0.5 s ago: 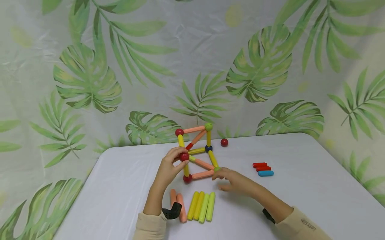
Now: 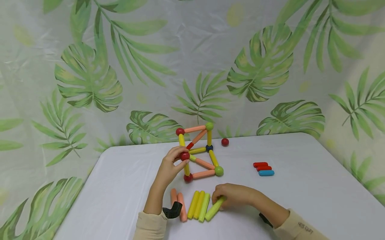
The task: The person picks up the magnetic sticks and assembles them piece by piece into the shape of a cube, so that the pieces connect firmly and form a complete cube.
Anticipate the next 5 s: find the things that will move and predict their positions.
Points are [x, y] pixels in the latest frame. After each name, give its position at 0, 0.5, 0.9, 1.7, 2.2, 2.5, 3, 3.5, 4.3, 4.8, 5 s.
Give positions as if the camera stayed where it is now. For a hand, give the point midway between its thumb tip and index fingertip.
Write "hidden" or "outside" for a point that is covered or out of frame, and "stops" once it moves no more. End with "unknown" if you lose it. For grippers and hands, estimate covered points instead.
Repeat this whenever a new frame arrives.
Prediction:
long lime green stick: [215, 209] [206, 158] [203, 154] stops
red magnetic ball: [225, 142] [225, 142] [225, 142] [225, 142] [226, 142] [227, 146] [227, 141] [220, 147] stops
right hand: [219, 205] [210, 160] [208, 154] [226, 138] [226, 142] [227, 147] [228, 140] [222, 147] [220, 176] [207, 197] [206, 199]

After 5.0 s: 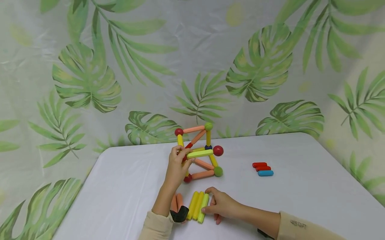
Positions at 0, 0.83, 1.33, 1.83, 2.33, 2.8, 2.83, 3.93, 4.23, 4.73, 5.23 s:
magnetic stick cube frame: [199, 153] [198, 152] [198, 152] [198, 153] [198, 152] [202, 153] [203, 153] [208, 155] stops
long lime green stick: [200, 153] [200, 154] [200, 154] [200, 153] [200, 153] [204, 154] [204, 154] [209, 157] stops
red magnetic ball: [218, 151] [218, 151] [218, 151] [218, 149] [218, 150] [222, 153] [223, 154] [227, 156] stops
long lime green stick: [203, 207] [212, 196] [220, 167] [219, 163] [218, 164] [221, 166] [221, 166] [226, 167] stops
long salmon pink stick: [174, 203] [174, 203] [174, 203] [174, 203] [174, 203] [174, 203] [174, 203] [174, 203] [174, 204] [170, 202] [165, 184]
short blue stick: [265, 173] [265, 173] [265, 173] [265, 173] [265, 173] [265, 173] [265, 173] [265, 173] [264, 174] [261, 177] [246, 174]
left hand: [196, 155] [196, 155] [196, 155] [196, 154] [189, 152] [192, 153] [192, 153] [173, 181] [179, 195] [176, 191] [168, 176]
right hand: [205, 200] [209, 184] [220, 161] [219, 155] [220, 152] [223, 155] [224, 155] [258, 164] [263, 174] [260, 177] [247, 174]

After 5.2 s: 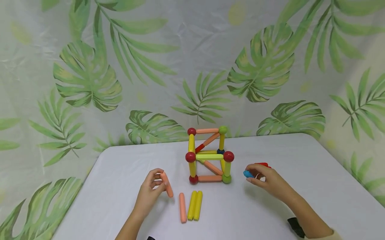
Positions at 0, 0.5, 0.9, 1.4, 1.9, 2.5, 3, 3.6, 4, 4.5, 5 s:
long salmon pink stick: [167, 184] [166, 182] [168, 183] [186, 178] [204, 175] [196, 177] [202, 178] [204, 177] [203, 176] [204, 168] [205, 168]
short blue stick: [248, 174] [223, 179] [219, 178] [217, 176] [218, 176] [218, 176] [218, 176] [219, 177] [218, 177] [217, 173] [216, 173]
left hand: [169, 176] [168, 174] [170, 176] [184, 174] [202, 172] [204, 171] [208, 176] [207, 174] [202, 171] [199, 160] [199, 158]
right hand: [248, 175] [223, 180] [217, 178] [217, 176] [217, 176] [217, 176] [216, 176] [214, 175] [213, 176] [213, 172] [213, 171]

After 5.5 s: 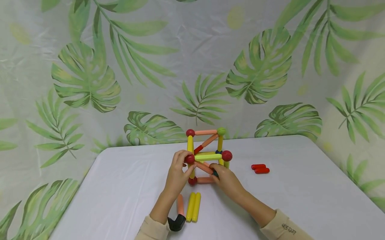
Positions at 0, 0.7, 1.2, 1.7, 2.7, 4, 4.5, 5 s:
long lime green stick: [208, 157] [208, 157] [208, 157] [206, 156] [200, 154] [191, 142] stops
red magnetic ball: [227, 156] [227, 155] [227, 156] [224, 161] [219, 163] [190, 158] stops
long lime green stick: [227, 165] [227, 165] [226, 169] [223, 175] [219, 178] [193, 171] stops
long salmon pink stick: [204, 168] [204, 168] [204, 168] [202, 165] [196, 160] hidden hidden hidden
short blue stick: [215, 174] [217, 175] [218, 175] [215, 176] [211, 175] hidden hidden [195, 169]
left hand: [197, 159] [196, 158] [195, 157] [194, 151] [224, 163] [197, 157] stops
right hand: [212, 172] [220, 166] [227, 158] [224, 163] [237, 141] [230, 157] [220, 170] [202, 209]

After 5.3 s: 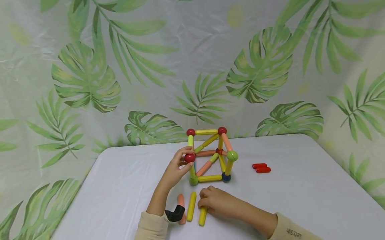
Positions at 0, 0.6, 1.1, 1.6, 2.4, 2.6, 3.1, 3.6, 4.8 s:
long yellow stick: [203, 213] [207, 175] [215, 157] [212, 157] stops
long salmon pink stick: [181, 204] [181, 204] [181, 204] [181, 204] [181, 204] [181, 204] [181, 204] [182, 208] [174, 188]
short red stick: [263, 170] [263, 170] [263, 170] [263, 170] [263, 170] [263, 170] [263, 170] [262, 170] [246, 164]
left hand: [195, 157] [196, 157] [196, 157] [197, 157] [198, 157] [198, 157] [183, 159] [187, 197] [177, 177]
right hand: [205, 208] [213, 176] [220, 158] [217, 158] [216, 158] [216, 157] [246, 154] [258, 164] [246, 165]

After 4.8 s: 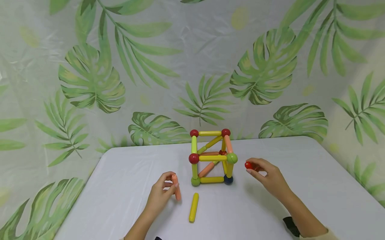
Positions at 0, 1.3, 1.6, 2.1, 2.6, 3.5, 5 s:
long salmon pink stick: [177, 189] [181, 188] [189, 183] [206, 176] [201, 180] [207, 178] [208, 172]
short red stick: [250, 165] [219, 178] stops
left hand: [180, 178] [184, 179] [190, 180] [204, 176] [205, 171] [212, 177] [202, 163]
right hand: [249, 166] [219, 179] [220, 177] [219, 176] stops

